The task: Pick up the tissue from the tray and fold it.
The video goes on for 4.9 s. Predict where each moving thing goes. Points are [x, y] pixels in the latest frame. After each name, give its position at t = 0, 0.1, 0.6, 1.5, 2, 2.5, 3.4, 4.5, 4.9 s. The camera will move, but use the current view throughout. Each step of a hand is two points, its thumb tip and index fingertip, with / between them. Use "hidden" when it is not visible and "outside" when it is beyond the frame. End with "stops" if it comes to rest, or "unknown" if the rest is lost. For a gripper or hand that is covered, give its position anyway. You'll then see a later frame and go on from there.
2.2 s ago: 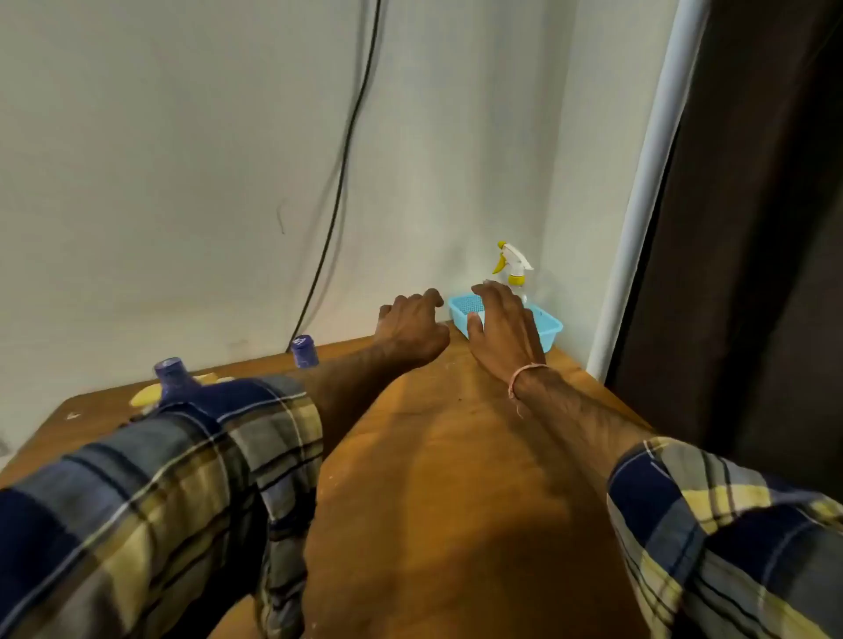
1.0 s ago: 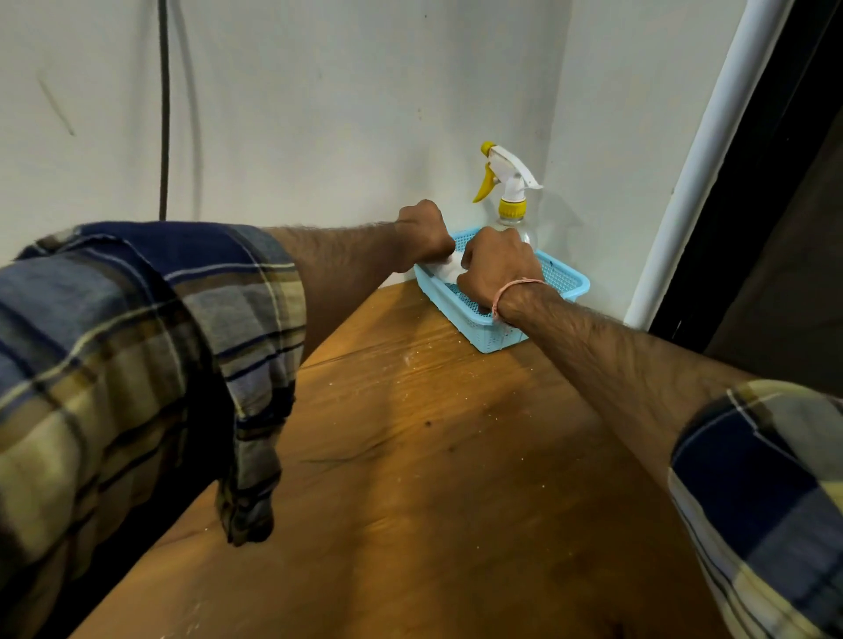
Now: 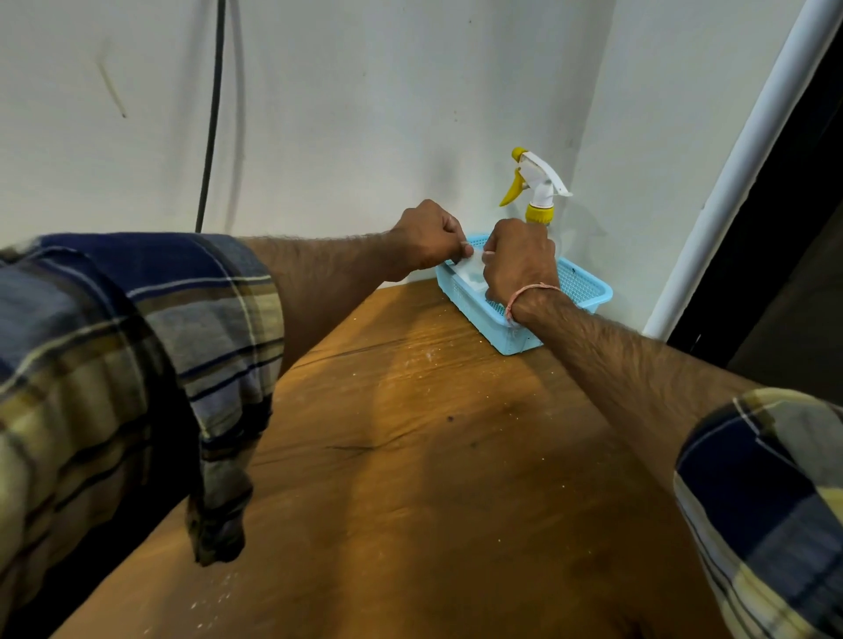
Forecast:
white tissue: [470, 267] [470, 267] [475, 263] [460, 226] [428, 236] [439, 253] [428, 258] [398, 275] [404, 318]
spare white tissues: hidden hidden hidden [470, 217] [457, 186] [486, 184] [487, 187] [425, 198] [416, 232]
left hand: [468, 247]/[464, 250] [465, 245]/[462, 249] [461, 264]/[460, 247] [447, 180]/[437, 180] [430, 176]/[438, 181] [443, 201]/[428, 213] [438, 215]/[430, 213] [404, 209]/[397, 217] [406, 259]/[397, 264]
right hand: [490, 257]/[495, 241] [490, 257]/[495, 241] [492, 249]/[500, 231] [475, 229]/[496, 208] [468, 195]/[469, 197] [504, 217]/[492, 205] [461, 229]/[448, 200] [438, 214]/[429, 192] [431, 219]/[426, 211]

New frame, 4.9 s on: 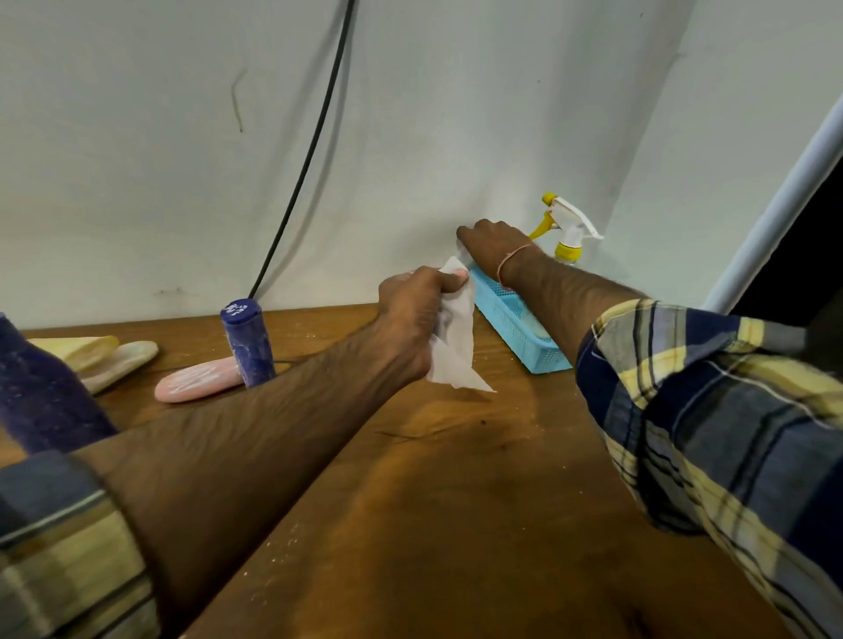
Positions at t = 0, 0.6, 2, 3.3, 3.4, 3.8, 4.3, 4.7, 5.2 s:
white tissue: [454, 329] [451, 338] [413, 454] [355, 609] [365, 589] [350, 614] [368, 623] [337, 556] [308, 597]
spare white tissues: [465, 254] hidden [515, 302] stops
left hand: [464, 279]/[454, 282] [457, 289]/[447, 290] [374, 366]/[433, 393] [294, 546]/[309, 517] [320, 547]/[329, 505] [310, 588]/[303, 571] [353, 613]/[363, 533] [341, 567]/[331, 541] [256, 557]/[311, 543]
right hand: [478, 244]/[474, 236] [483, 244]/[480, 241] [440, 448]/[406, 384] [411, 556]/[381, 529] [392, 540]/[389, 500] [384, 600]/[387, 586] [381, 613]/[368, 536] [369, 554]/[374, 473] [365, 603]/[283, 561]

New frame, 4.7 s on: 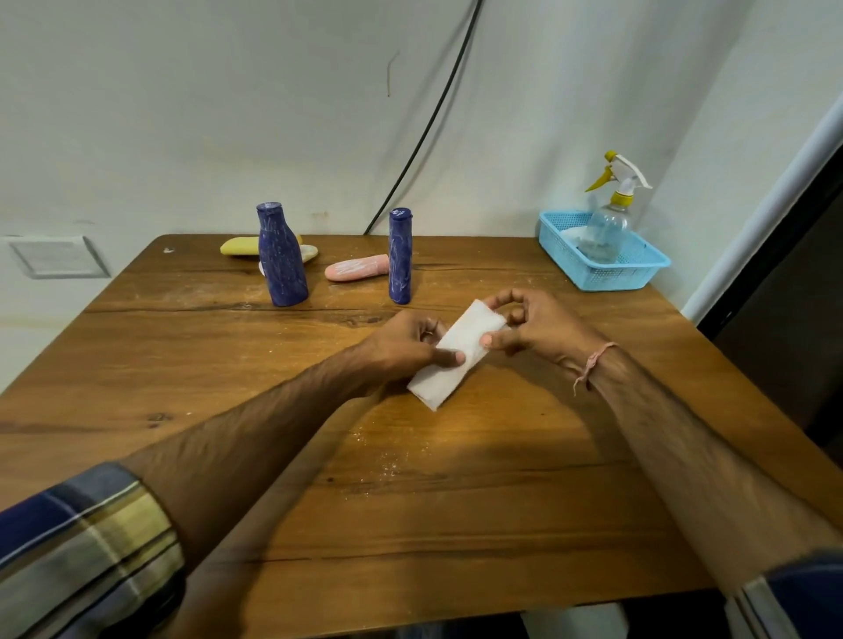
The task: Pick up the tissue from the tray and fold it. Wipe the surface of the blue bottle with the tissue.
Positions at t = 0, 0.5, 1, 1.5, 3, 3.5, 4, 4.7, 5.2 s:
white tissue: [458, 352] [446, 363] [432, 343] [444, 321] [394, 331] [412, 315] [431, 298] [387, 316] [398, 307]
small blue bottle: [400, 256] [400, 256] [400, 256] [400, 256] [365, 335] [370, 332] [375, 347] [379, 368] [382, 364]
left hand: [462, 355]/[452, 349] [421, 338]/[443, 344] [420, 327]/[410, 310] [423, 255]/[400, 189] [381, 346]/[376, 305] [395, 340]/[380, 300] [376, 328]/[363, 280] [374, 332]/[377, 295] [384, 332]/[386, 296]
right hand: [480, 346]/[482, 311] [476, 372]/[440, 334] [423, 327]/[428, 322] [437, 306]/[436, 302] [407, 330]/[396, 311] unknown

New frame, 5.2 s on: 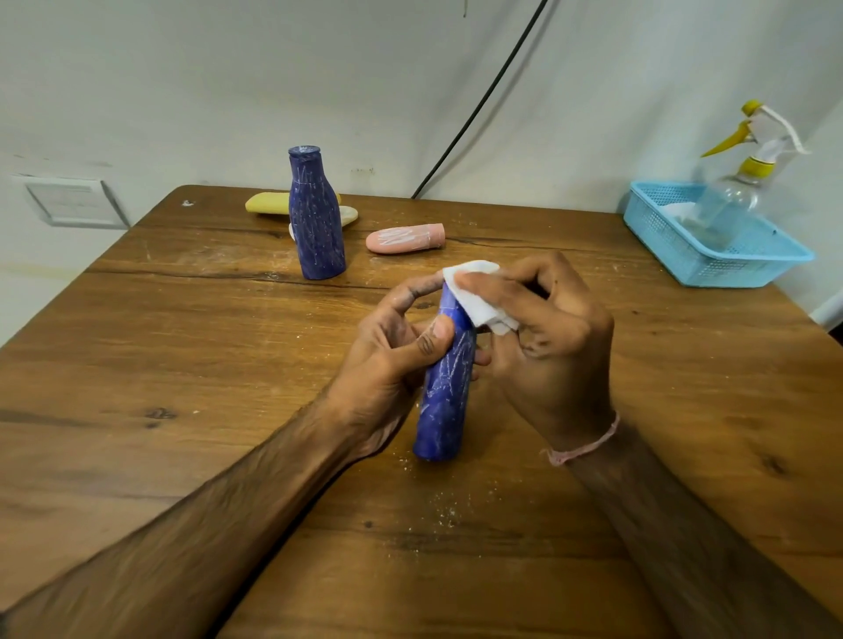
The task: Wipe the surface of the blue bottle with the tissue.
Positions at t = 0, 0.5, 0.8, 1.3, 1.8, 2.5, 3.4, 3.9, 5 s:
white tissue: [478, 298] [474, 304] [480, 301] [464, 323] [474, 311] [430, 413] [422, 429] [434, 379] [415, 381]
small blue bottle: [448, 372] [443, 367] [432, 359] [422, 360] [422, 367] [413, 358] [411, 347] stops
left hand: [460, 332]/[459, 279] [460, 338]/[451, 271] [437, 315]/[453, 278] [422, 307]/[454, 292] [439, 305]/[468, 299] [428, 304]/[441, 290] [415, 297]/[427, 296] [413, 294]/[422, 292] [412, 293]/[420, 279]
right hand: [484, 291]/[473, 274] [491, 305]/[469, 278] [481, 311]/[467, 277] [470, 325]/[450, 305] [481, 315]/[463, 296] [448, 379]/[420, 378] [423, 419]/[400, 410] [429, 390]/[409, 382] [430, 365]/[398, 360]

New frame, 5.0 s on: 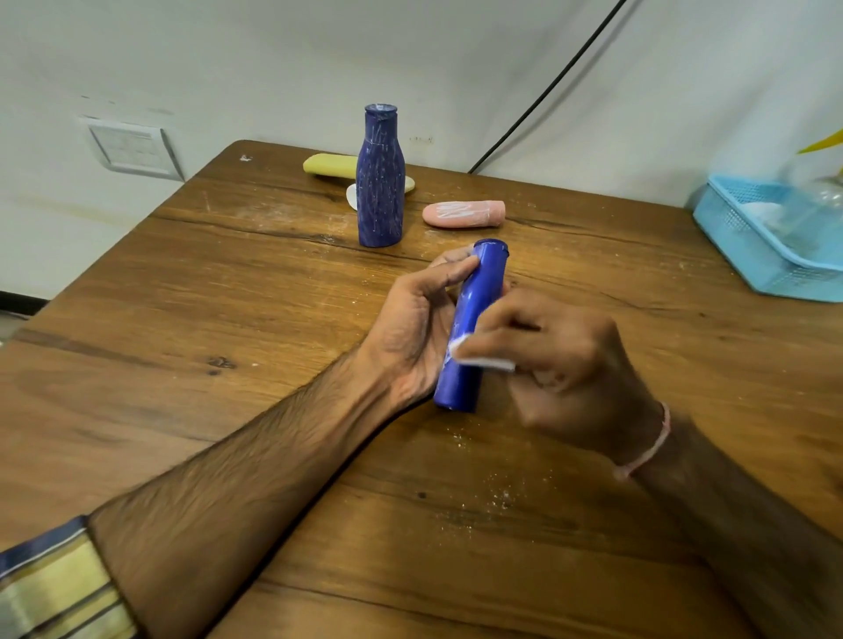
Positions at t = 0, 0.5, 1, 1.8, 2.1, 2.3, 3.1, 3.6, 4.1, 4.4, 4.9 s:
white tissue: [479, 358] [472, 380] [500, 373] [509, 341] [494, 367] [532, 283] [526, 253] [507, 245] [524, 283] [515, 293] [507, 334]
small blue bottle: [472, 325] [467, 321] [469, 329] [472, 332] [470, 334] [481, 340] [494, 333] [498, 334] [500, 332] [488, 336] [487, 342]
left hand: [482, 268]/[488, 254] [489, 268]/[484, 248] [482, 268]/[487, 255] [482, 268]/[487, 249] [484, 272]/[490, 251] [486, 282]/[494, 252] [498, 301]/[495, 236] [511, 306]/[497, 238] [501, 302]/[490, 238] [478, 286]/[489, 245] [478, 288]/[484, 252]
right hand: [495, 343]/[464, 335] [493, 355]/[466, 341] [501, 369]/[480, 352] [505, 342]/[488, 321] [508, 343]/[488, 325] [519, 289]/[504, 262] [511, 273]/[489, 248] [486, 273]/[477, 234] [533, 286]/[496, 256] [523, 297]/[490, 267] [523, 334]/[489, 312]

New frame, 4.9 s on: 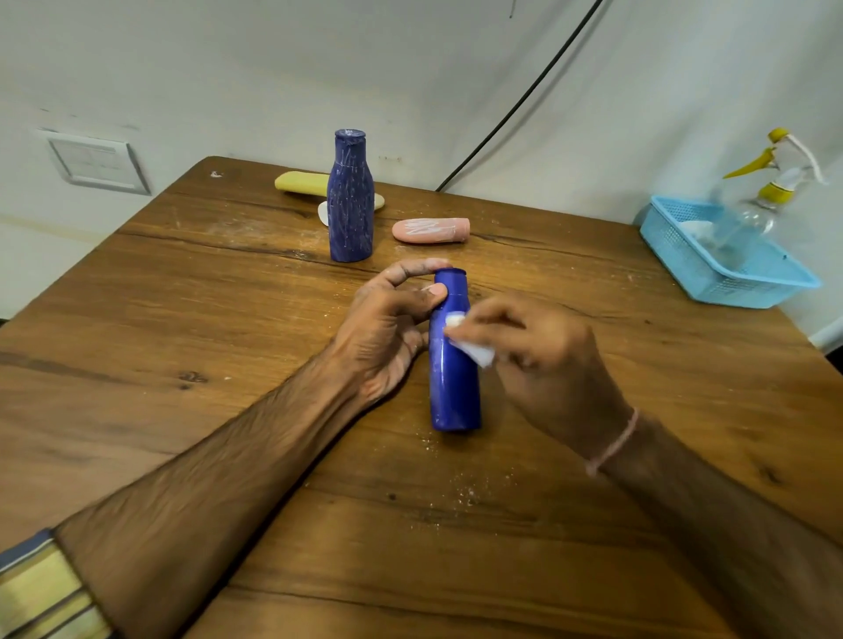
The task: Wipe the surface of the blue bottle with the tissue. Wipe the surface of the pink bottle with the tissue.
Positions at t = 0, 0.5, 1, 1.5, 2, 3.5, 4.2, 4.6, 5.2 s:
white tissue: [470, 343] [466, 352] [493, 433] [513, 439] [522, 391] [563, 343] [558, 340] [550, 349] [533, 363]
small blue bottle: [453, 350] [459, 361] [457, 350] [456, 344] [467, 331] [571, 242] stops
pink bottle: [431, 231] [431, 231] [431, 231] [431, 231] [431, 231] [431, 231] [487, 236] [493, 366] [466, 368]
left hand: [444, 300]/[449, 267] [459, 303]/[452, 275] [454, 296]/[442, 274] [450, 287]/[432, 263] [477, 280]/[448, 224] [527, 218]/[500, 170] [487, 257]/[492, 241] [491, 395]/[511, 355] [505, 411]/[410, 279]
right hand: [485, 342]/[454, 322] [477, 358]/[451, 342] [506, 426]/[476, 415] [503, 422]/[502, 396] [519, 365]/[527, 344] [555, 322]/[562, 302] [553, 320]/[557, 300] [538, 343]/[539, 323] [521, 356]/[517, 337]

